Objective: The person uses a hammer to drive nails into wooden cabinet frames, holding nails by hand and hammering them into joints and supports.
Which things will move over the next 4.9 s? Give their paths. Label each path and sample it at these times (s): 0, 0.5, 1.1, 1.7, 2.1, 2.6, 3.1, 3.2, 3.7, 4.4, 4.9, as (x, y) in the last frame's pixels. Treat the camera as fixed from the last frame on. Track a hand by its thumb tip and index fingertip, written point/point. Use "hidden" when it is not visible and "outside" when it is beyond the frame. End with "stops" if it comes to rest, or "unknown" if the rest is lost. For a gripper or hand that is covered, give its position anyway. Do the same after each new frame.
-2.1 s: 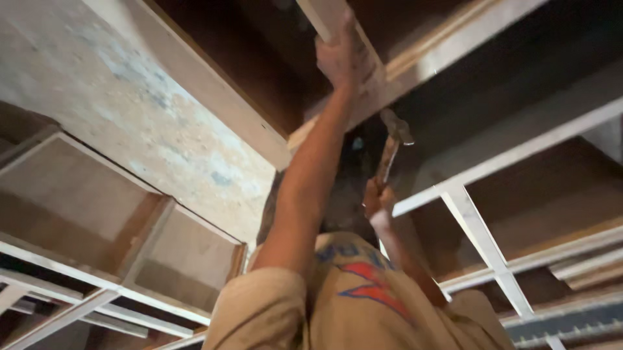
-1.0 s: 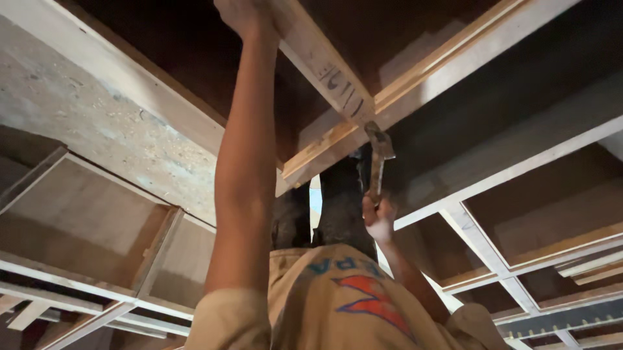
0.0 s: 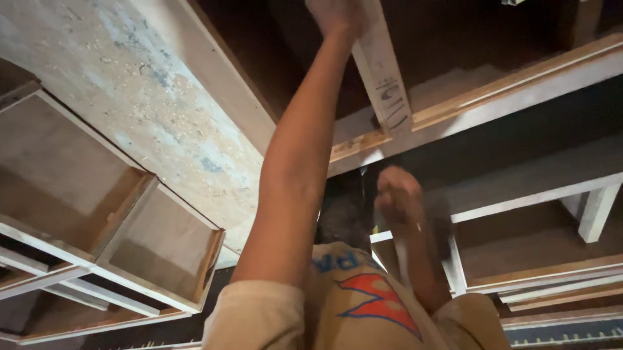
hammer with wooden handle: (428, 219) (395, 123) (386, 147) (427, 202) (400, 259) outside outside outside outside outside outside
bunch of small nails: hidden hidden hidden hidden (208, 184) (185, 272) outside (311, 347) outside outside hidden
left hand: outside outside outside (264, 61)/(276, 86) (191, 163)/(204, 173) (177, 260)/(191, 268) (331, 345)/outside (329, 341)/(327, 349) outside outside outside
right hand: (375, 171)/(383, 164) (383, 149)/(386, 153) (362, 177)/(367, 179) (405, 228)/(409, 232) (381, 267)/(379, 271) outside outside outside outside outside outside

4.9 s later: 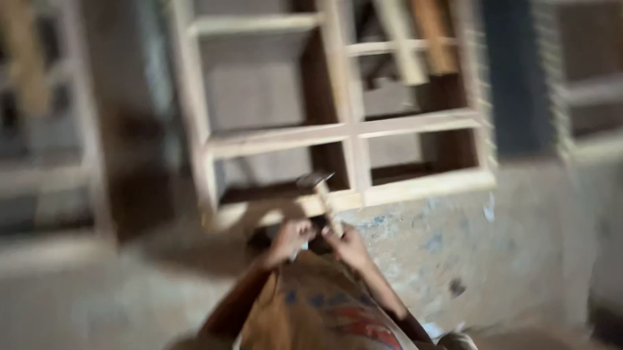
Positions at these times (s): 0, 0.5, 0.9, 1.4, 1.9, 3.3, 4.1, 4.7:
hammer with wooden handle: (326, 204) (305, 151) (290, 175) (256, 159) (240, 154) (256, 148) (313, 135) (315, 135)
left hand: (316, 232)/(314, 233) (263, 199)/(263, 198) (213, 150)/(210, 150) (212, 144)/(208, 141) (211, 142)/(208, 140) (193, 146)/(194, 149) (274, 160)/(282, 155) (295, 169)/(302, 173)
right hand: (327, 231)/(329, 232) (312, 181)/(312, 181) (294, 202)/(298, 207) (258, 186)/(262, 189) (246, 179)/(250, 180) (258, 178)/(264, 178) (292, 171)/(298, 164) (302, 170)/(305, 164)

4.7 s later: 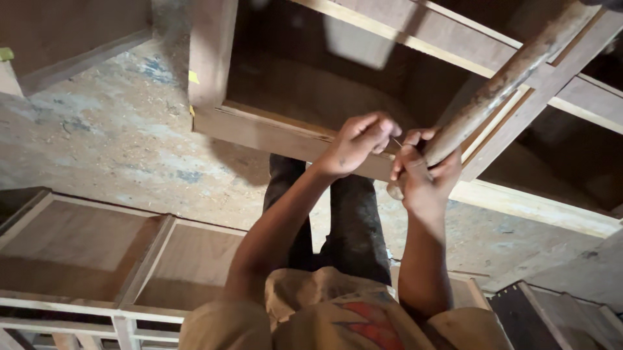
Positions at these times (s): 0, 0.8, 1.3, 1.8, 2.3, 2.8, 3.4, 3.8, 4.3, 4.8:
hammer with wooden handle: (496, 92) (487, 90) (421, 79) (411, 77) (409, 62) (440, 65) (493, 87) (516, 103) (524, 104) (495, 128)
bunch of small nails: hidden hidden hidden hidden hidden (362, 97) (408, 119) hidden hidden hidden
single small nail: hidden hidden hidden hidden hidden hidden hidden (431, 142) (449, 124) hidden
left hand: (391, 122)/(397, 132) (371, 7)/outside (369, 10)/outside (373, 15)/outside (372, 7)/outside (350, 82)/(363, 73) (401, 98)/(419, 93) (431, 118)/(432, 123) (442, 125)/(440, 123) (468, 51)/(471, 38)
right hand: (409, 145)/(422, 136) (405, 144)/(423, 137) (385, 142)/(391, 137) (384, 128)/(392, 125) (390, 122)/(399, 120) (390, 126)/(400, 124) (415, 133)/(431, 126) (445, 146)/(459, 137) (460, 140)/(475, 134) (445, 169)/(448, 165)

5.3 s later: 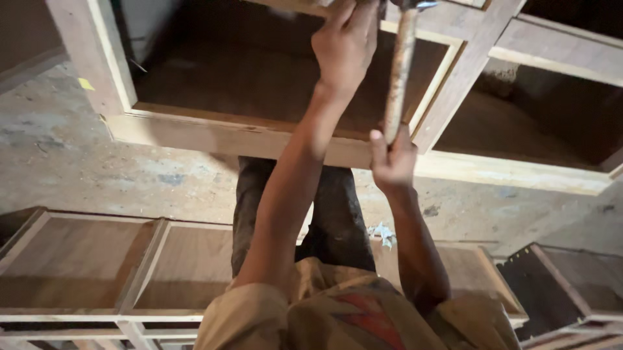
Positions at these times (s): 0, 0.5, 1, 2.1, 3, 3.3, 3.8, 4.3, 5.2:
hammer with wooden handle: (400, 73) (432, 72) (479, 104) (514, 124) (541, 123) (501, 121) (465, 118) (463, 97) (275, 70)
bunch of small nails: hidden (348, 97) (390, 124) (431, 131) hidden hidden hidden hidden hidden
left hand: (372, 7)/outside (335, 82)/(348, 72) (384, 103)/(398, 105) (427, 106)/(438, 119) (447, 78)/(454, 76) (445, 41)/(466, 25) (433, 37)/(456, 22) (441, 40)/(451, 26) outside
right hand: (379, 131)/(386, 127) (372, 123)/(383, 123) (398, 140)/(415, 139) (436, 148)/(448, 147) (466, 145)/(466, 146) (441, 161)/(442, 154) (434, 150)/(433, 149) (432, 146)/(432, 145) (277, 111)/(284, 98)

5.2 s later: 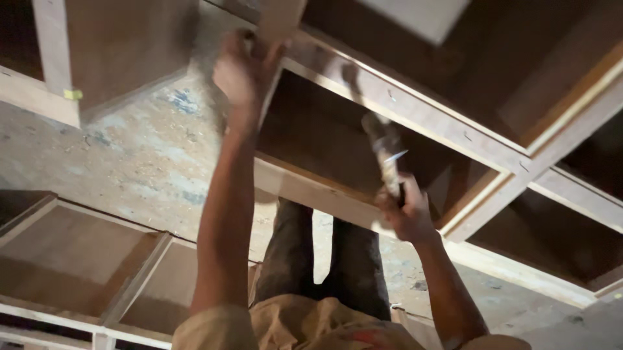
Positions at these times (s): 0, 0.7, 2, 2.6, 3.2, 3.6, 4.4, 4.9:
hammer with wooden handle: (387, 163) (357, 81) (374, 45) (384, 114) (352, 83) (360, 77) (399, 161) (415, 201)
right hand: (383, 193)/(386, 183) (362, 85)/(355, 98) (364, 81)/(361, 77) (361, 148)/(362, 126) (355, 127)/(359, 117) (355, 130)/(361, 127) (385, 200)/(390, 201) (428, 224)/(447, 211)

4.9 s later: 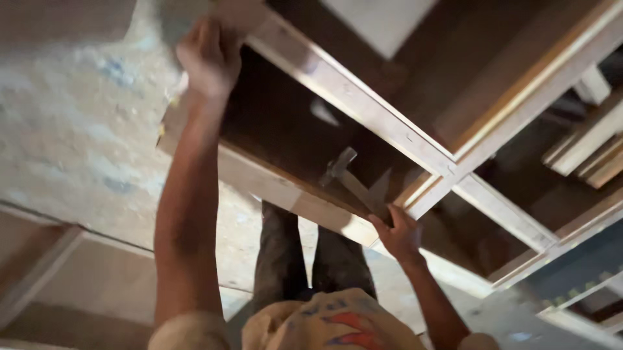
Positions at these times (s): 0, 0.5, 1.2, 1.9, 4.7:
hammer with wooden handle: (360, 192) (364, 163) (356, 166) (359, 161) (409, 212)
left hand: (239, 17)/(234, 34) (351, 45)/(322, 48) (352, 50)/(328, 56) stops
right hand: (371, 213)/(388, 202) (384, 182)/(397, 169) (375, 181)/(387, 170) (375, 182)/(386, 171) (428, 240)/(430, 230)

